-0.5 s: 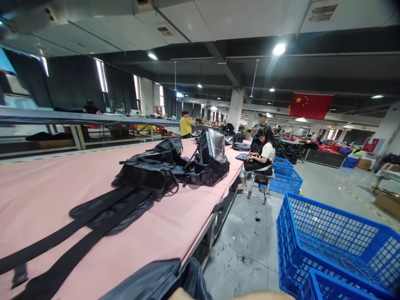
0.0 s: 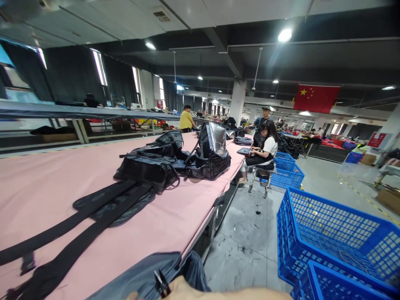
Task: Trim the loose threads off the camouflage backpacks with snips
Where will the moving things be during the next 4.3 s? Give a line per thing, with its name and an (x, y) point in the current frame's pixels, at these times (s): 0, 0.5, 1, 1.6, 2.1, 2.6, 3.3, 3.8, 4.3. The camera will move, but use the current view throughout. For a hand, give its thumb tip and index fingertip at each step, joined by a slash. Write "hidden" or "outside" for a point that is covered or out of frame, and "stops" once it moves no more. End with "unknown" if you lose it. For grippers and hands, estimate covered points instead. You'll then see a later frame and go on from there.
black thread snips: hidden (165, 285) (160, 291) (163, 289) (161, 288) (161, 298) outside (163, 291) outside

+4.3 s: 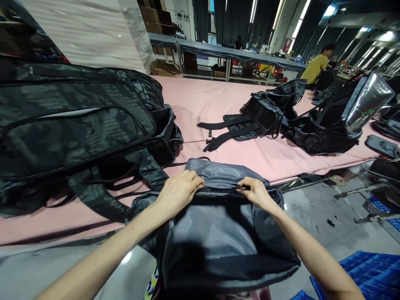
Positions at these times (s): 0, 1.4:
black thread snips: (244, 187) (224, 180)
right hand: (240, 189)/(236, 190) (222, 180)/(221, 178)

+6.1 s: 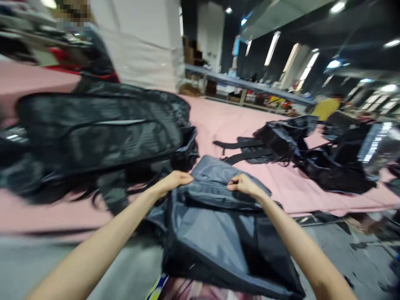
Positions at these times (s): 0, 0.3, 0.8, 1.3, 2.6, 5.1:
camouflage backpack with grey lining: (225, 225) (220, 230) (224, 232) (224, 234) (211, 201) (224, 250)
black thread snips: (234, 182) (234, 184) (234, 183) (235, 186) (233, 185) (288, 220)
right hand: (227, 189)/(227, 189) (228, 190)/(230, 191) (227, 189)/(230, 189) (229, 190)/(230, 190) (229, 186)/(228, 186) (281, 216)/(279, 218)

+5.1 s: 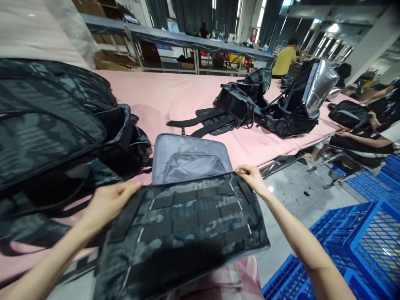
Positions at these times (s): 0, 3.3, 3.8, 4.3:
camouflage backpack with grey lining: (186, 217) (194, 213) (191, 213) (195, 212)
black thread snips: (244, 171) hidden hidden (258, 177)
left hand: (138, 184)/(136, 191) (220, 175)/(223, 176) (220, 172)/(222, 174) (223, 173)/(223, 178)

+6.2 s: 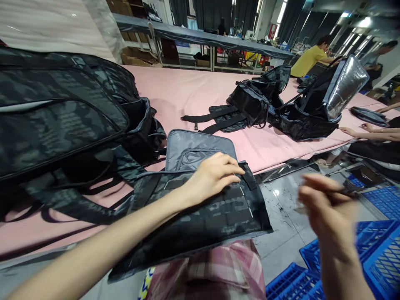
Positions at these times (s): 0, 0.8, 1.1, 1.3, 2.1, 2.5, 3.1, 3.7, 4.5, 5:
camouflage backpack with grey lining: (200, 208) (204, 204) (203, 204) (203, 205) (209, 203) (211, 203) (211, 204) (211, 205) (214, 207) (215, 206)
black thread snips: hidden (255, 191) (275, 184) (263, 195) (277, 169) (261, 180) (262, 174) (261, 173) (273, 160) (265, 166)
left hand: (236, 179)/(240, 176) (240, 181)/(239, 186) (243, 180)/(239, 191) (241, 175)/(240, 181) (256, 174)/(255, 180) (260, 168)/(257, 171) (258, 165)/(256, 169) (257, 166)/(255, 169) (257, 165)/(258, 165) (255, 163)/(254, 164)

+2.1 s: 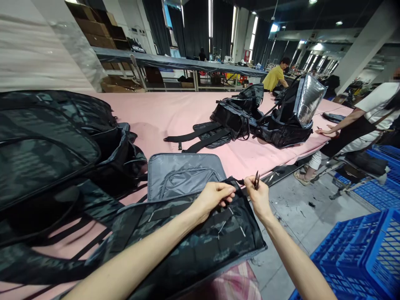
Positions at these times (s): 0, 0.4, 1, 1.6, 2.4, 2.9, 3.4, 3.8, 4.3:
black thread snips: (256, 182) (241, 196) (242, 189) (241, 188) (251, 173) (245, 179) (250, 182) (251, 181) (254, 179)
left hand: (236, 190)/(237, 196) (238, 183)/(236, 186) (236, 180)/(235, 184) (236, 181)/(235, 185) (235, 180)/(237, 181) (234, 178)/(234, 180) (237, 179)/(235, 181) (238, 181)/(237, 183) (239, 186)/(240, 186)
right hand: (245, 178)/(246, 185) (246, 190)/(239, 189) (248, 193)/(246, 189) (248, 193)/(246, 190) (243, 176)/(243, 174) (245, 182)/(243, 179) (249, 182)/(247, 179) (249, 183)/(246, 181) (255, 181)/(252, 180)

